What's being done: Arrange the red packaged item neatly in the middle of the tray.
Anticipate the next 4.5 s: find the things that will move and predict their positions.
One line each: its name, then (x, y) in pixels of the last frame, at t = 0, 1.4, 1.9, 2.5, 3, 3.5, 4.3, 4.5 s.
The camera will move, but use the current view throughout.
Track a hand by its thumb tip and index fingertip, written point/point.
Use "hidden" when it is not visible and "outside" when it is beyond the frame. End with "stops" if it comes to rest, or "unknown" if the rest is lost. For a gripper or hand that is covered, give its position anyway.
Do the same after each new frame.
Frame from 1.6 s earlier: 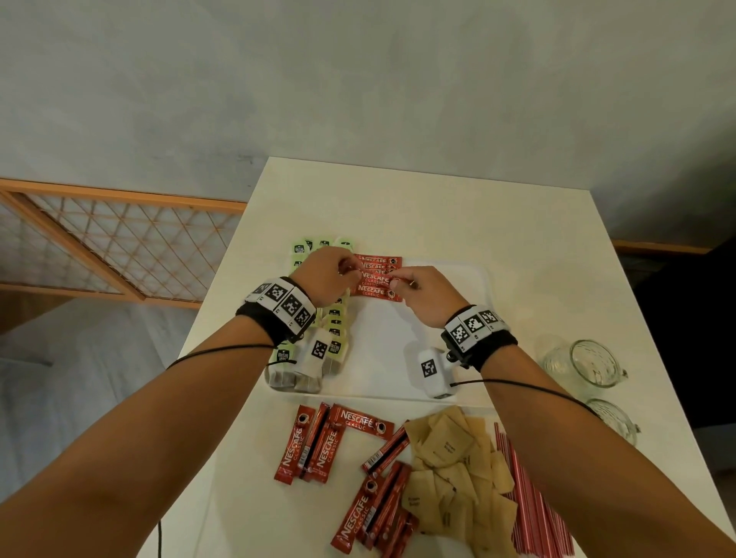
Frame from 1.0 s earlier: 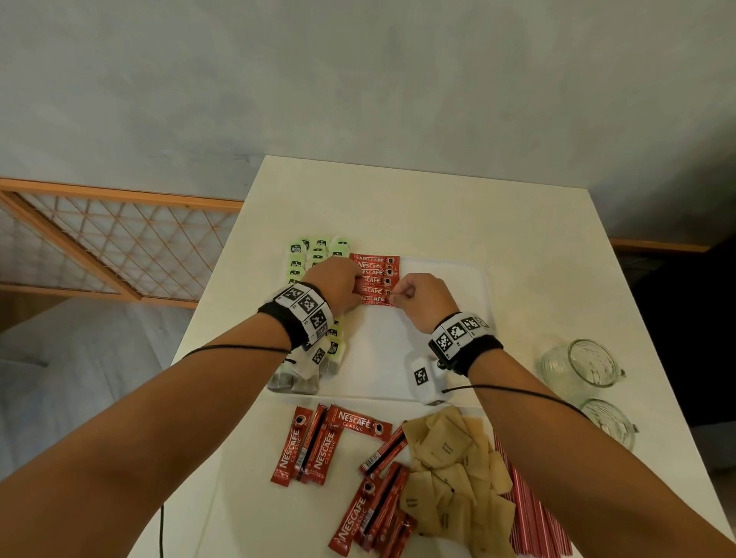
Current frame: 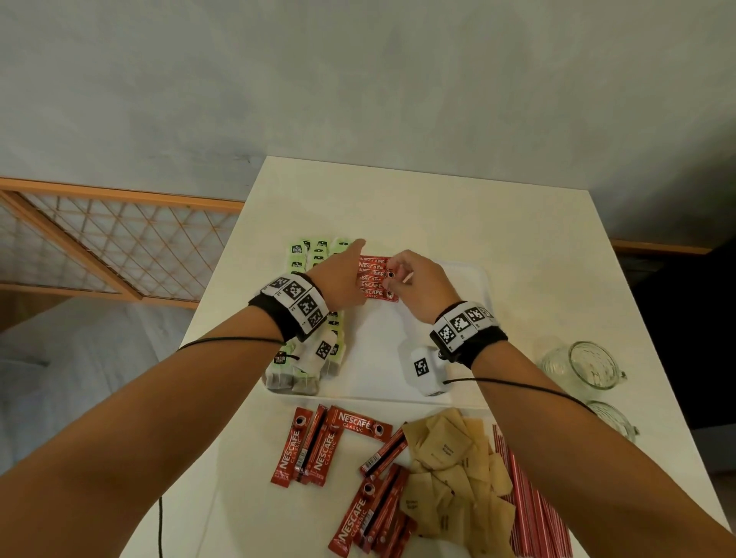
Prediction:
bunch of red Nescafe sachets: hidden hidden hidden hidden hidden (381, 444) (377, 423) (378, 409)
left hand: (367, 295)/(365, 244) (356, 292)/(357, 287) (358, 293)/(357, 288) (375, 356)/(368, 341) (397, 482)/(376, 426) (381, 446)/(372, 443) (377, 417)/(375, 415) (374, 395)/(361, 395)
right hand: (386, 282)/(389, 271) (392, 299)/(395, 300) (391, 297)/(406, 293) (391, 335)/(400, 334) (403, 411)/(405, 415) (397, 439)/(392, 428) (386, 426)/(371, 418) (393, 412)/(387, 414)

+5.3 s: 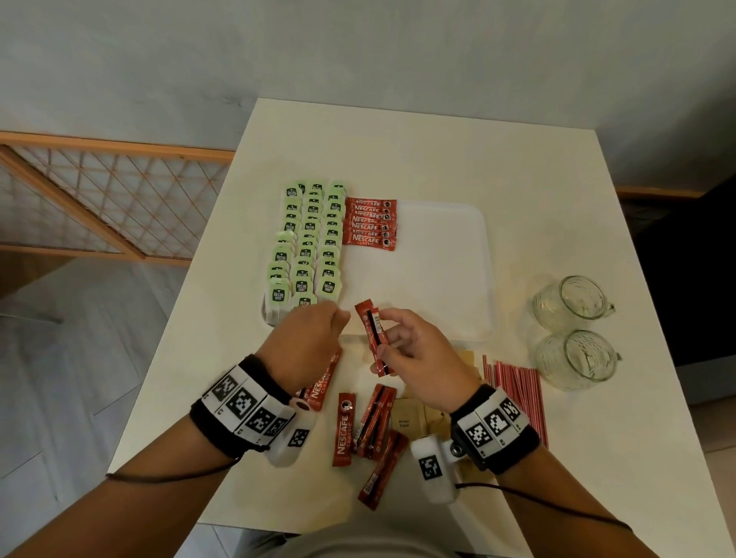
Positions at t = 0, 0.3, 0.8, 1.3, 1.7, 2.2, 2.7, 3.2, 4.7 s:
bunch of red Nescafe sachets: (375, 336) (377, 340) (376, 339) (379, 340) (382, 342) (384, 344) (375, 341) (362, 316) (325, 275)
red Nescafe sachet: hidden hidden hidden hidden hidden hidden hidden (380, 330) (375, 278)
left hand: (347, 308)/(339, 330) (341, 368)/(314, 370) (342, 333)/(337, 347) (373, 343)/(367, 339) (362, 403)/(337, 390) (371, 351)/(358, 363) (372, 297)/(387, 329) (372, 299)/(373, 321) (344, 273)/(338, 294)
right hand: (379, 345)/(373, 317) (379, 347)/(370, 321) (378, 345)/(367, 342) (379, 343)/(372, 330) (385, 352)/(377, 328) (388, 354)/(379, 333) (379, 339)/(380, 328) (377, 327)/(375, 325) (405, 280)/(400, 277)

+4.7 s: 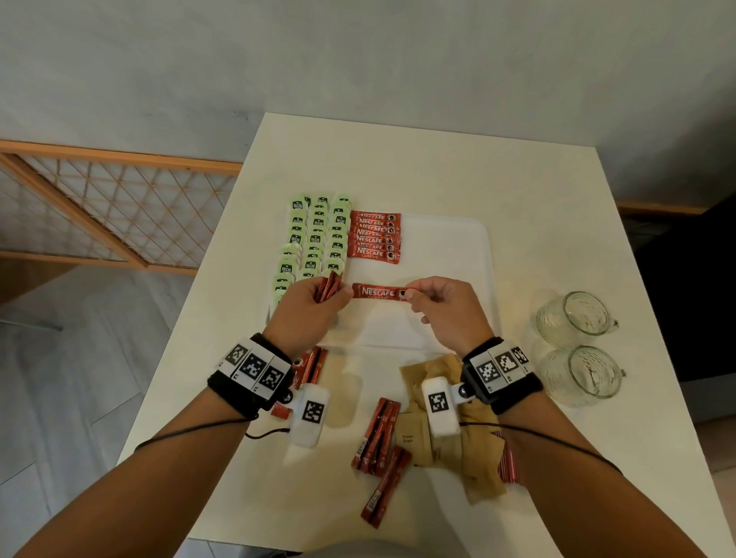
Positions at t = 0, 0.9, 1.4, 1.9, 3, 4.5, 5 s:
bunch of red Nescafe sachets: (330, 288) (323, 273) (326, 280) (334, 284) (340, 292) (326, 293) (332, 296)
red Nescafe sachet: (381, 292) (371, 260) stops
red Nescafe sachet: hidden hidden hidden (359, 279) (357, 324) (370, 268) (369, 270)
left hand: (349, 287)/(343, 306) (333, 281)/(342, 277) (331, 289)/(341, 284) (346, 291)/(348, 295) (368, 304)/(365, 299) (330, 295)/(340, 288) (339, 290)/(347, 298)
right hand: (409, 293)/(405, 291) (391, 260)/(395, 262) (385, 258)/(395, 262) (372, 257)/(369, 267) (372, 291)/(360, 291) (388, 267)/(394, 271) (388, 266)/(396, 276)

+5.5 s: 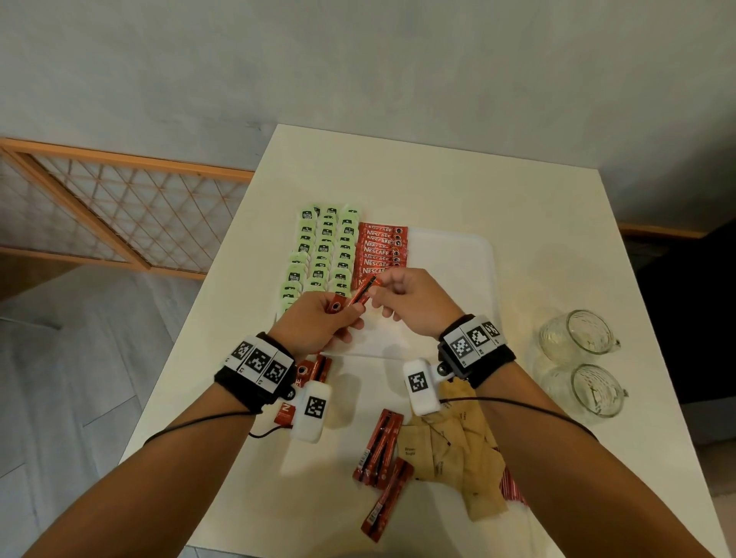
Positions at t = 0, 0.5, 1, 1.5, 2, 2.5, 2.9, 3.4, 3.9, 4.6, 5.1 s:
bunch of red Nescafe sachets: (337, 305) (324, 296) hidden hidden hidden hidden hidden hidden hidden hidden hidden
red Nescafe sachet: (362, 292) (362, 304) (377, 296) (374, 286) stops
red Nescafe sachet: hidden hidden (322, 297) (330, 309) (325, 317) (341, 316) (354, 311) (362, 306) (381, 295) stops
bunch of red Nescafe sachets: (311, 372) (311, 372) (311, 372) (311, 372) (311, 372) (311, 372) (311, 372) (311, 372) (311, 372) (311, 372) (302, 393)
left hand: (360, 301)/(359, 317) (349, 301)/(349, 299) (344, 298)/(346, 298) (336, 290)/(344, 295) (322, 302)/(345, 298) (339, 313)/(353, 295) (348, 309)/(357, 303) (345, 305)/(347, 302) (330, 316)/(323, 315) (315, 348)/(299, 351) (316, 360)/(288, 368)
right hand: (370, 291)/(371, 291) (386, 301)/(380, 297) (399, 294)/(402, 291) (391, 281)/(398, 284) (391, 282)/(399, 284) (395, 280)/(406, 276) (366, 308)/(356, 292) (378, 298)/(378, 307) (400, 295)/(403, 296) (392, 289)/(401, 290) (392, 295)/(401, 302)

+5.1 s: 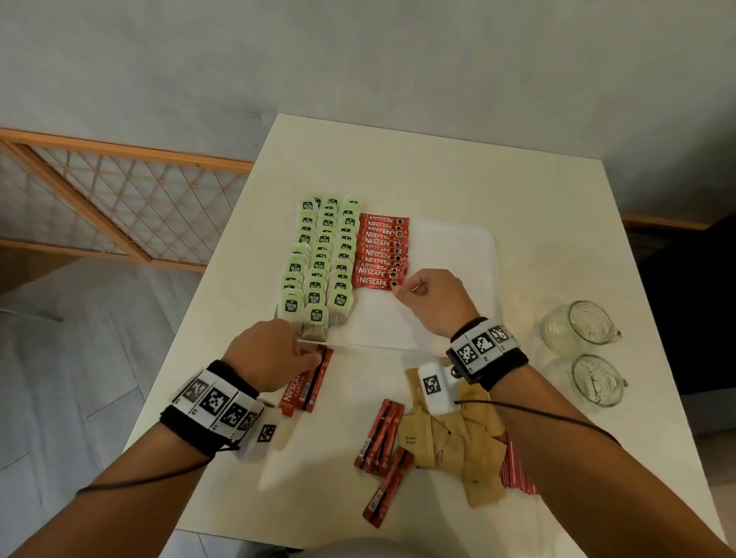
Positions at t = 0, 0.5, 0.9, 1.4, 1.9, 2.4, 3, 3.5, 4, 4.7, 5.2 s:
bunch of red Nescafe sachets: (306, 381) (325, 378) (344, 384) (403, 381) (443, 385) (448, 406) (456, 395) (459, 405) (430, 378) (386, 349) hidden
bunch of red Nescafe sachets: (379, 437) (379, 437) (379, 437) (379, 437) (379, 445) (375, 414) (396, 421) (389, 444) (359, 370) (346, 307) (338, 316)
red Nescafe sachet: (388, 487) (388, 487) (388, 487) (388, 487) (388, 487) (388, 487) (384, 498) (359, 483) (355, 386) hidden hidden
left hand: (318, 352)/(291, 359) (325, 372)/(303, 381) (333, 375)/(313, 389) (391, 356)/(389, 361) (407, 416)/(365, 407) (387, 408)/(365, 406) (423, 449)/(382, 434) (387, 458)/(367, 457) (372, 355)/(382, 351) (373, 305)/(373, 306) (355, 290)/(358, 312)
right hand: (395, 286)/(403, 294) (389, 350)/(390, 353) (385, 357)/(383, 361) (390, 347)/(380, 364) (420, 355)/(415, 365) (420, 365)/(416, 377) (420, 365)/(429, 387) (412, 379)/(431, 400) (425, 357)/(416, 373) (389, 321)/(376, 314) (386, 319)/(375, 322)

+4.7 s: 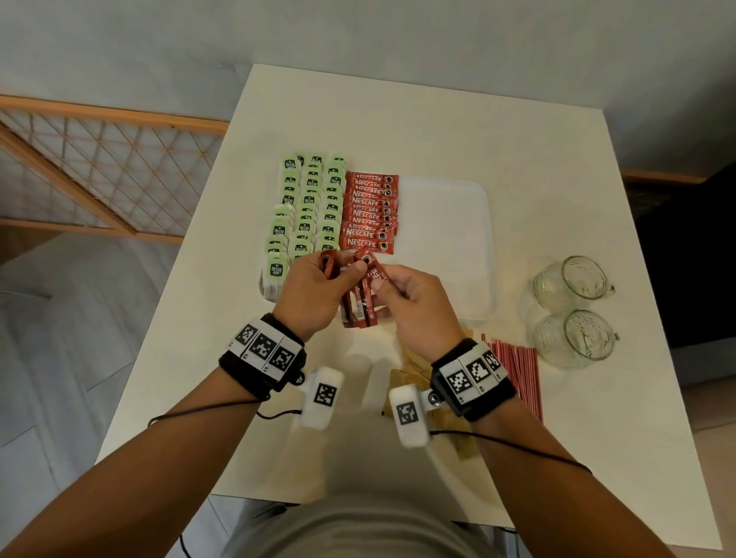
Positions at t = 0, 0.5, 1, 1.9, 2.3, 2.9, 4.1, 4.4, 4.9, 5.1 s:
bunch of red Nescafe sachets: (331, 267) (323, 277) (312, 276) (308, 268) (303, 274) (303, 274) (294, 248) (320, 263) (317, 256) (311, 263)
red Nescafe sachet: (373, 274) (369, 274) (361, 262) (350, 266) (364, 248) stops
red Nescafe sachet: hidden (351, 307) (337, 309) (344, 301) (335, 307) (333, 307) (344, 280) (357, 281) (363, 272) (362, 271)
left hand: (359, 264)/(359, 265) (340, 249)/(344, 272) (340, 252)/(337, 266) (339, 245)/(329, 253) (330, 251)/(329, 261) (326, 260)/(329, 260) (330, 241)/(323, 240) (352, 262)/(338, 269) (344, 249)/(345, 254) (338, 255)/(338, 264)
right hand: (376, 280)/(362, 273) (374, 279)/(363, 282) (392, 265)/(388, 256) (363, 287)/(360, 285) (396, 251)/(390, 245) (388, 249)/(391, 261) (362, 282)/(355, 278) (375, 270)/(370, 251) (376, 281)/(369, 275) (379, 278)/(374, 274)

